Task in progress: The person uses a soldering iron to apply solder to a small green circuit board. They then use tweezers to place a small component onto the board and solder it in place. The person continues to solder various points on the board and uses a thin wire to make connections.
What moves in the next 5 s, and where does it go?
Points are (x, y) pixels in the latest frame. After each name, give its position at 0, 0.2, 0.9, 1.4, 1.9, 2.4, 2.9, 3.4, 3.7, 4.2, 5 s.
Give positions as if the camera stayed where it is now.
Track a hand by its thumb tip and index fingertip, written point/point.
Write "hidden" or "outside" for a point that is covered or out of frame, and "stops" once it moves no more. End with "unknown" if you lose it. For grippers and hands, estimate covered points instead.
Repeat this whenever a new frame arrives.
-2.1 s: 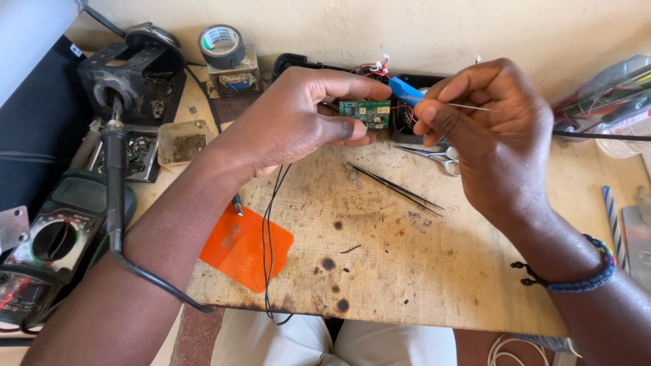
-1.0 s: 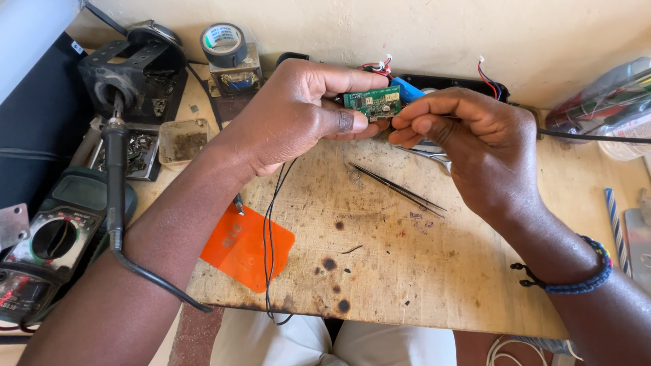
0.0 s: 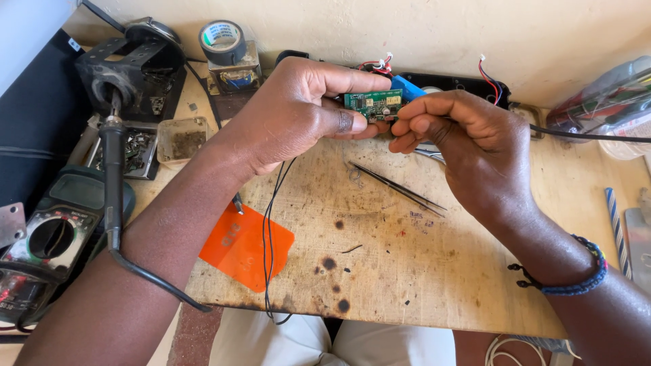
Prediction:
thin straight silver wire: (441, 117) (442, 117) (442, 118) (437, 117) (431, 117) (444, 97) (439, 130) (441, 133) (440, 137) hidden hidden
right hand: (415, 118)/(405, 115) (416, 117)/(406, 118) (414, 119)/(405, 119) (415, 116)/(401, 127) (426, 136)/(408, 104) (439, 99)/(425, 106) (411, 125)/(428, 122) (415, 126)/(422, 127) (411, 127)/(418, 129) (413, 134)/(426, 134) (414, 127)/(424, 134)

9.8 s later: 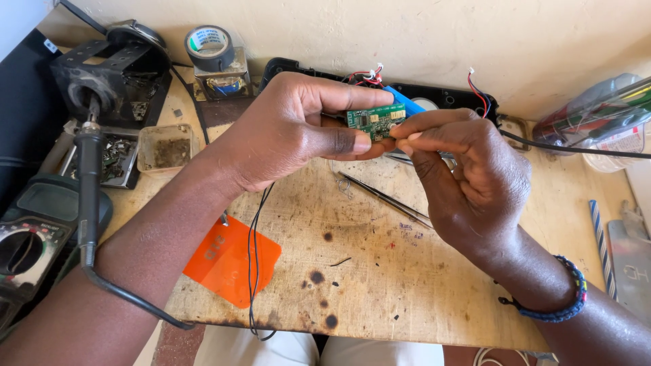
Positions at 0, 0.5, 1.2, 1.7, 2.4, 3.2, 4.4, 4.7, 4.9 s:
small green circuit board: (376, 120) (376, 120) (376, 122) (376, 120) (376, 120) (375, 129) (390, 153) (370, 137) (372, 137)
thin straight silver wire: hidden hidden hidden (470, 137) (403, 159) (371, 199) (348, 225) stops
black soldering iron: (90, 181) (90, 181) (90, 181) (90, 181) (90, 181) (90, 181) (90, 181) (90, 181) (27, 209)
left hand: (367, 145)/(391, 98) (368, 144)/(392, 97) (368, 146)/(392, 99) (365, 142)/(395, 97) (362, 139)/(398, 98) (360, 150)/(398, 113) (359, 139)/(348, 145) (363, 153)/(386, 119) (363, 145)/(389, 117)
right hand: (413, 139)/(420, 144) (415, 140)/(420, 144) (409, 141)/(423, 145) (438, 138)/(476, 126) (396, 179)/(405, 126) (368, 214)/(375, 207) (290, 164)/(297, 151) (142, 159)/(35, 149) (20, 166)/(26, 178)

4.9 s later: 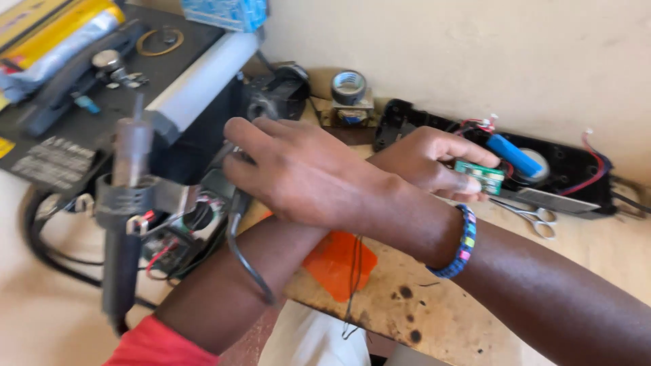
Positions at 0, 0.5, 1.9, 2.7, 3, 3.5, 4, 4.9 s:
small green circuit board: (480, 178) (471, 165) stops
black soldering iron: (242, 188) outside (608, 236) (602, 236) (599, 236) (596, 236) (590, 237) (591, 239)
left hand: (473, 183)/(497, 163) (469, 181)/(488, 149) (475, 185)/(488, 154) stops
right hand: (248, 160)/(250, 168) outside (574, 218)/(561, 223) (562, 185)/(552, 226) (559, 191)/(548, 226) (555, 209)/(544, 231) (547, 220)/(536, 234) (542, 212)/(537, 237)

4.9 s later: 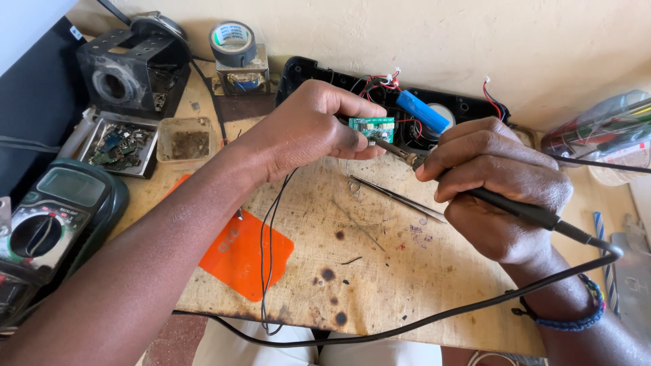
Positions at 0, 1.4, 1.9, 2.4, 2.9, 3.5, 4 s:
black soldering iron: (488, 196) (501, 194) (494, 195) (490, 196) (494, 191) (533, 176) (533, 175)
right hand: (443, 173)/(439, 201) (455, 170)/(452, 199) (447, 178)/(443, 200) (447, 179)/(441, 199) (446, 174)/(443, 197) (483, 172)/(484, 180) (487, 166)/(486, 180)

